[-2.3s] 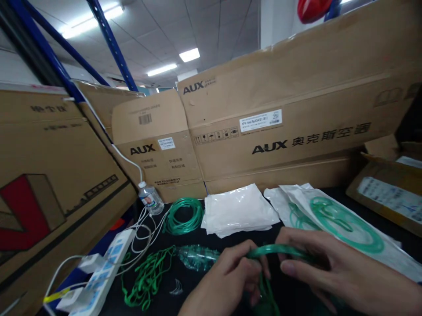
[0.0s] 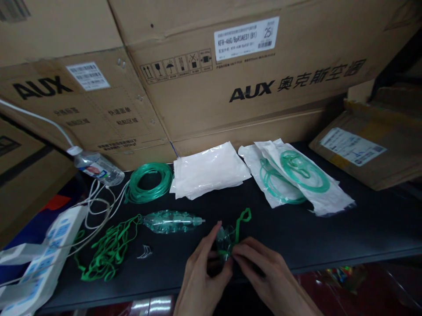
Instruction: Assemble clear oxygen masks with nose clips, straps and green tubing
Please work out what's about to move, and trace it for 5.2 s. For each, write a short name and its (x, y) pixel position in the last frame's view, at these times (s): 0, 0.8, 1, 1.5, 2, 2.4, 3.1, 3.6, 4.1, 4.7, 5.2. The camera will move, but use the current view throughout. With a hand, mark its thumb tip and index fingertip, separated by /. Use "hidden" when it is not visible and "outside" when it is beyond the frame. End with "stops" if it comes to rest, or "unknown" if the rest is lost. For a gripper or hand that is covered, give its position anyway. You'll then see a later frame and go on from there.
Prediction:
clear green oxygen mask: (226, 243) (229, 240) (229, 240) (230, 239) (235, 239) (231, 237) (231, 238) (223, 237) (225, 238) (234, 232) (236, 240)
green elastic strap: (240, 228) (241, 226) (243, 228) (243, 231) (252, 236) (249, 228) (246, 233) (234, 228) (244, 223) (241, 258) (234, 242)
left hand: (225, 260)/(220, 223) (222, 254)/(229, 233) (222, 254)/(229, 235) (221, 248)/(223, 228) (223, 248)/(227, 231) (226, 250)/(225, 239) (221, 248)/(225, 247) (215, 240)/(217, 238) (215, 243)/(220, 233) (209, 250)/(209, 244) (227, 257)/(234, 243)
right hand: (237, 260)/(225, 259) (234, 254)/(227, 262) (233, 254)/(224, 254) (234, 254)/(228, 264) (242, 257)/(243, 276) (234, 249)/(229, 249) (232, 254)/(230, 265) (247, 257)/(245, 265) (243, 255)/(226, 243) (240, 249)/(237, 252) (232, 254)/(232, 259)

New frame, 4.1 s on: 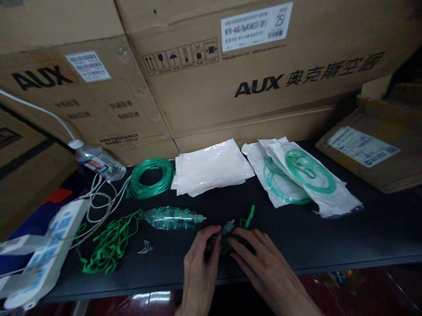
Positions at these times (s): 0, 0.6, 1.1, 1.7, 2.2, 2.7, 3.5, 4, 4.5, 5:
clear green oxygen mask: (227, 236) (236, 231) (238, 239) (238, 238) (230, 233) (229, 237) (224, 246) stops
green elastic strap: (247, 222) (243, 257) (236, 240) (231, 233) (248, 242) (270, 254) (207, 286) (103, 262) (111, 244) hidden
left hand: (217, 240)/(222, 231) (211, 247)/(211, 242) (228, 255)/(236, 241) (223, 250)/(228, 238) (218, 243)/(219, 231) (217, 244)/(215, 226) unknown
right hand: (244, 253)/(228, 241) (242, 248)/(239, 250) (234, 253)/(234, 258) (235, 251)/(231, 255) unknown

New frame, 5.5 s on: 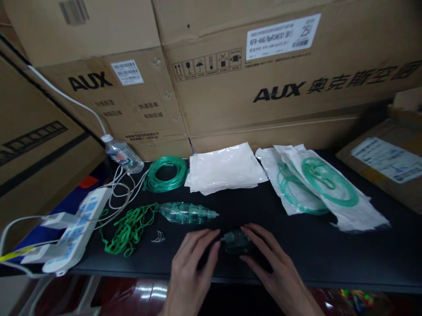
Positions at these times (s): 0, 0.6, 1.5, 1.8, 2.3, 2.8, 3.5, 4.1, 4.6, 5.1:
clear green oxygen mask: (235, 241) (245, 247) (240, 259) (239, 261) (241, 240) (242, 241) (243, 246) (241, 247) (244, 244) (242, 249)
metal nose clip: hidden (246, 246) (244, 256) (244, 260) (235, 244) (235, 246) (239, 247) (237, 245) (241, 249) (242, 249)
left hand: (212, 245)/(217, 231) (231, 247)/(241, 230) (232, 250)/(235, 249) (233, 249)/(242, 245) (231, 249)/(236, 247) (232, 252)/(237, 246) (234, 252)/(238, 248) (232, 250)/(235, 248) (234, 255)/(239, 246) (228, 252)/(231, 250)
right hand: (247, 254)/(242, 231) (252, 246)/(246, 237) (254, 254)/(238, 244) (254, 257)/(240, 243) (242, 251)/(241, 234) (244, 253)/(241, 235) (246, 254)/(240, 239) (245, 251)/(237, 242) (249, 254)/(239, 240) (248, 251)/(240, 244)

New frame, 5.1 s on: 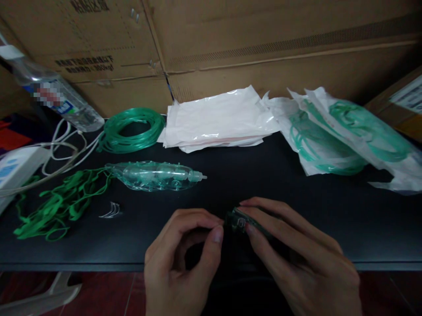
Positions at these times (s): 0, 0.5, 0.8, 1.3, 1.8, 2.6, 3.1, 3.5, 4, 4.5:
clear green oxygen mask: (244, 222) (244, 219) (244, 219) (243, 217) (238, 209) (249, 216) (248, 195) stops
metal nose clip: (241, 224) (240, 223) (238, 222) (236, 223) (222, 206) (227, 215) (222, 240) (220, 264) hidden hidden
left hand: (215, 228)/(222, 225) (228, 228)/(239, 230) (227, 229)/(238, 230) (227, 227)/(238, 230) (218, 208)/(226, 220) (232, 219)/(225, 233) (221, 225)/(221, 246) (225, 255)/(219, 262) unknown
right hand: (250, 226)/(238, 215) (252, 228)/(239, 214) (252, 230)/(238, 216) (248, 225)/(233, 212) (248, 224)/(238, 193) (252, 223)/(244, 210) (229, 258)/(228, 212) (224, 248)/(213, 247) (215, 260)/(195, 243) (178, 253)/(161, 261)

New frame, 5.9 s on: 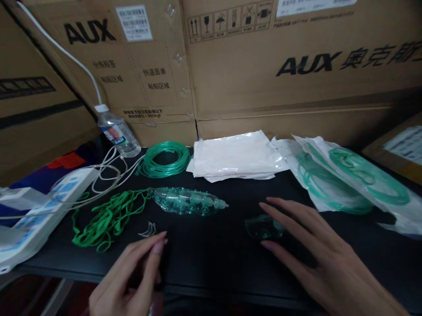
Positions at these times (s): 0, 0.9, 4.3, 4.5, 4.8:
clear green oxygen mask: (265, 227) (211, 206) hidden hidden hidden
white and clear packaging bag: (369, 182) (369, 182) (397, 184) (391, 178) (381, 169)
coiled green tubing: (369, 176) (369, 176) (382, 174) (379, 168) (375, 157)
clear oxygen mask with green strap: hidden hidden (378, 166) (379, 157) (382, 141)
left hand: (157, 252)/(158, 236) (192, 205)/(214, 192) (332, 206)/(306, 175) (335, 196)/(324, 175) (412, 233)/(421, 236)
right hand: (273, 242)/(262, 212) (221, 214)/(208, 196) (397, 158)/outside unknown

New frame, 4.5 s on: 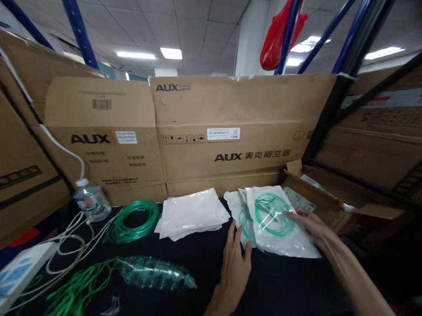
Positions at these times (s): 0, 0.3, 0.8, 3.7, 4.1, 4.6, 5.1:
white and clear packaging bag: (280, 224) (272, 220) (268, 221) (199, 213) stops
coiled green tubing: (276, 217) (270, 212) (269, 215) hidden (233, 281) (241, 278) (238, 273)
clear oxygen mask with green strap: (274, 210) (269, 203) (271, 204) hidden (247, 280) (254, 286) (250, 281)
left hand: (249, 244)/(246, 228) (268, 265)/(276, 265) (257, 261)/(263, 266) unknown

